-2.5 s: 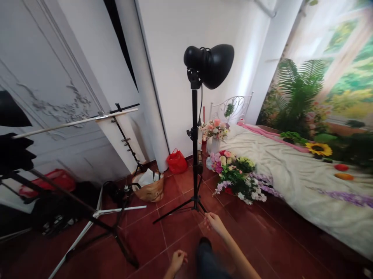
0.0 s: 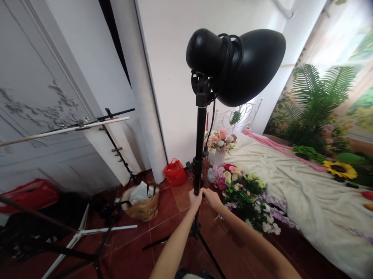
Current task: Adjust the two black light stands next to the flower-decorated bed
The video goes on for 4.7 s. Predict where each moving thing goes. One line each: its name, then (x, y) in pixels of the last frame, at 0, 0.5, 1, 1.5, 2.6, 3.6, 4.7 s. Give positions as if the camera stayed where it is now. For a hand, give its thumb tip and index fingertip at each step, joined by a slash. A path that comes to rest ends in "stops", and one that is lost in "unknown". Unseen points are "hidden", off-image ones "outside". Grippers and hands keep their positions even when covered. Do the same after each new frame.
black light stand with dome reflector lamp: (199, 150) (199, 151) (199, 150) (199, 151) (199, 159) (197, 180) (197, 179)
left hand: (202, 189)/(202, 192) (202, 190)/(201, 193) (202, 190)/(201, 193) (201, 190)/(201, 193) (201, 203)/(197, 197) stops
right hand: (206, 197)/(201, 193) (203, 197)/(201, 197) (205, 200)/(202, 195) (211, 210)/(204, 199) (193, 178)/(194, 174) (194, 198)/(195, 191) (206, 195)/(203, 193)

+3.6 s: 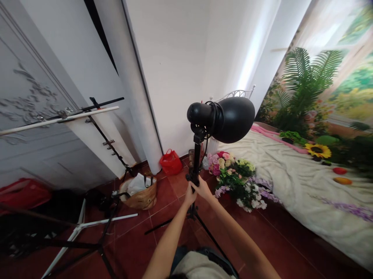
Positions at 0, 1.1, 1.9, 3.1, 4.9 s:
black light stand with dome reflector lamp: (196, 167) (196, 166) (196, 164) (198, 166) (249, 272)
right hand: (193, 184)/(193, 178) (204, 180)/(201, 179) (202, 181)/(200, 180) unknown

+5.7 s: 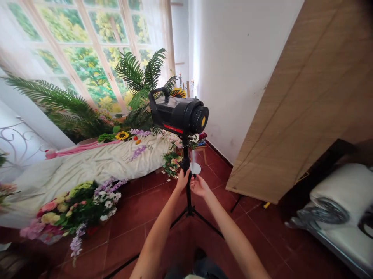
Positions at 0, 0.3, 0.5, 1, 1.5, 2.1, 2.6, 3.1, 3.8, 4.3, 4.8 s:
black light stand with red-labeled ZHEYU LED light: (186, 163) (186, 161) (186, 161) (185, 161) (185, 161) (185, 156) (184, 135) (185, 138) (187, 143) stops
right hand: (195, 175)/(193, 178) (194, 173)/(196, 177) (192, 175)/(194, 178) (195, 173)/(194, 177) (187, 171)/(191, 165) (178, 158)/(182, 158) (172, 133)/(178, 134) (174, 137)/(180, 138) (189, 157)/(190, 152) (194, 174)/(194, 178) (195, 173)/(193, 180)

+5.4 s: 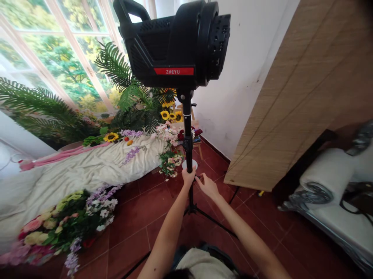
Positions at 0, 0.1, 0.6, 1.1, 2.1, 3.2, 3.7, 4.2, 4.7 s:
left hand: (195, 166)/(195, 172) (195, 166)/(195, 172) (196, 166)/(195, 172) (198, 171)/(196, 169) outside unknown
right hand: (197, 178)/(199, 179) (197, 180)/(200, 179) (199, 175)/(198, 180) (202, 176)/(199, 181) outside outside unknown

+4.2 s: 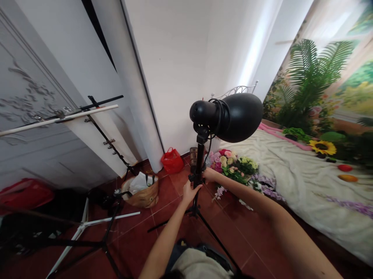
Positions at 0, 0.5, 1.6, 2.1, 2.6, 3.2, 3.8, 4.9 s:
black light stand with dome reflector lamp: (199, 166) (199, 166) (198, 167) (198, 166) (198, 165) (198, 160) (202, 132) (202, 136)
left hand: (201, 185)/(197, 180) (201, 185)/(196, 180) (201, 185)/(196, 179) (201, 185)/(196, 179) (200, 185)/(196, 178) (197, 186)/(195, 178) (202, 181)/(201, 179) (203, 177)/(202, 181)
right hand: (203, 175)/(203, 175) (203, 180)/(201, 177) (206, 186)/(202, 181) (207, 191)/(202, 180) (196, 190)/(201, 177) (192, 170)/(195, 171) (191, 145)/(195, 145) (205, 175)/(202, 178)

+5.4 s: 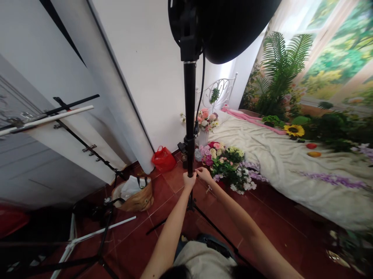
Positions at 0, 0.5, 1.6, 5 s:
left hand: (196, 172)/(194, 176) (195, 173)/(195, 176) (196, 173)/(195, 176) outside

